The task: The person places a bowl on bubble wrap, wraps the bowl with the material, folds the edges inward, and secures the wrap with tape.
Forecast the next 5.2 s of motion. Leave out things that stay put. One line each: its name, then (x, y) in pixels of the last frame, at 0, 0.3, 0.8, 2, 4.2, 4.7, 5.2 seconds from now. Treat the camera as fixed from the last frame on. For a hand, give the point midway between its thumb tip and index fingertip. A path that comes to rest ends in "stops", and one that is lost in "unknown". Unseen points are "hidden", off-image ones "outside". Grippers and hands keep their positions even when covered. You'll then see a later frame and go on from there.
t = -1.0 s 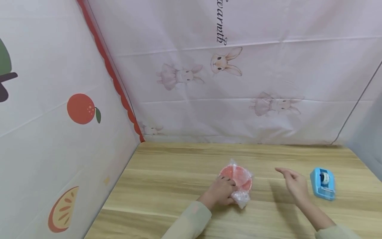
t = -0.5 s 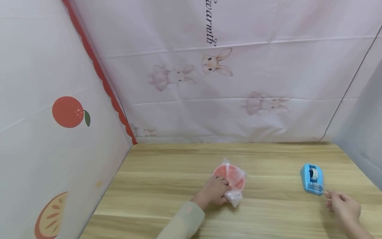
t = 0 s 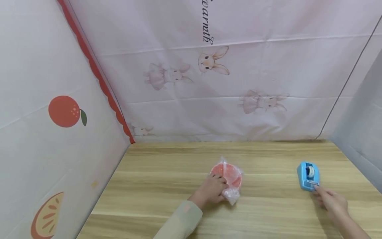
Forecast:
small piece of clear tape: hidden (312, 185) (312, 185) (255, 172) hidden hidden hidden
right hand: (311, 187) (310, 186) (310, 183) (253, 173) unknown

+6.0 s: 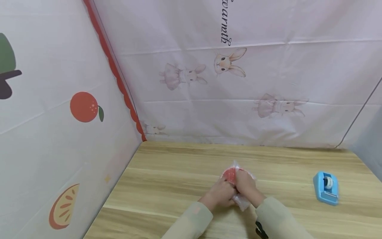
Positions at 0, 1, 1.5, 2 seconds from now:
right hand: (235, 181) (234, 179) (245, 176) (253, 187)

